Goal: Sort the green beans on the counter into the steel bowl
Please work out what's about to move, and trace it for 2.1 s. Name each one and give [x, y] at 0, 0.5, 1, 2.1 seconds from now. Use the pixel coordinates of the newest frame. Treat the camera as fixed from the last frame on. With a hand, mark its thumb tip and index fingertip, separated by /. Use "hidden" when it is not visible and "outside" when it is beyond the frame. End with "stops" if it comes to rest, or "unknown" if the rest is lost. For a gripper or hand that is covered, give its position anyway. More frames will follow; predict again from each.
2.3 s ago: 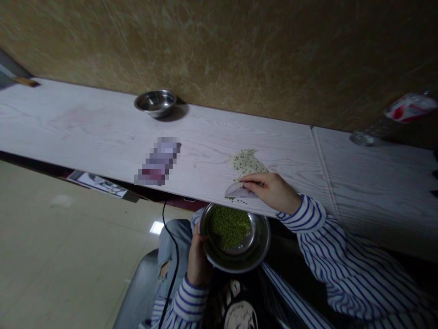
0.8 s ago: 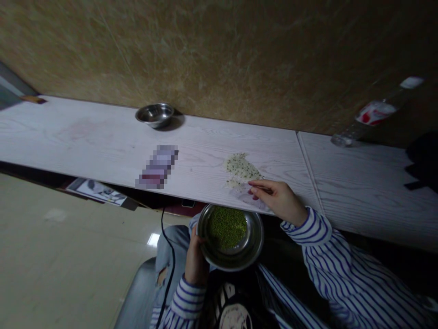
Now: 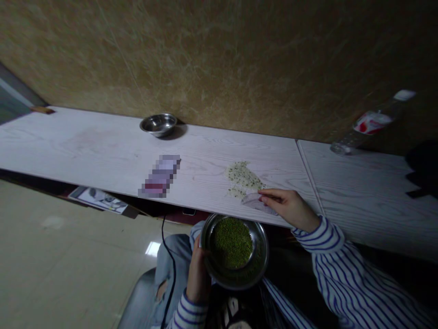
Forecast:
clear plastic scraper: [255, 200] [255, 188] [252, 195] [258, 201]
right hand: [261, 197]/[254, 193] [260, 184]/[255, 180] [256, 190]/[249, 186] [263, 198]/[256, 195]

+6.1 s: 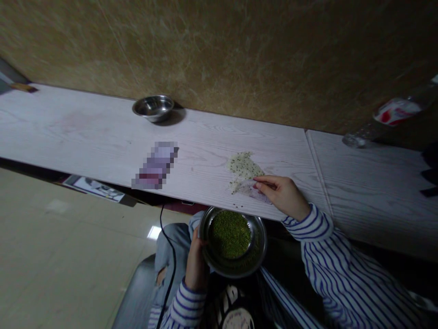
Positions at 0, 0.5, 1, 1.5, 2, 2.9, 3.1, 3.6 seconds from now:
clear plastic scraper: [250, 189] [250, 189] [252, 188] [247, 193] [247, 195] [246, 187] [252, 185] [258, 182]
right hand: [256, 184]/[249, 180] [256, 184]/[248, 179] [257, 183]/[250, 179] [253, 188]/[245, 183] [254, 190]/[246, 185] [252, 184]/[246, 180] [258, 181]/[252, 176] [264, 179]/[257, 175]

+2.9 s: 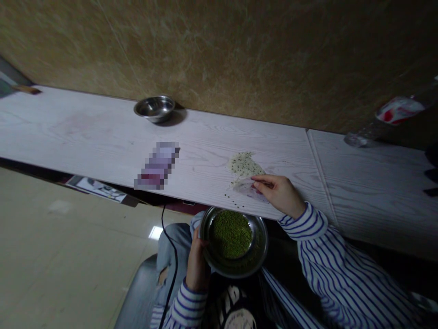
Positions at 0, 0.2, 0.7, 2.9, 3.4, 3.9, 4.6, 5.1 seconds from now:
clear plastic scraper: [247, 187] [253, 185] [259, 182] [251, 194] [251, 194] [247, 193] [239, 187] [248, 185]
right hand: [253, 184]/[247, 180] [259, 181]/[253, 176] [265, 179]/[258, 175] [257, 190]/[248, 187] [257, 190]/[249, 186] [253, 189]/[246, 186] [246, 185]/[239, 179] [253, 182]/[247, 176]

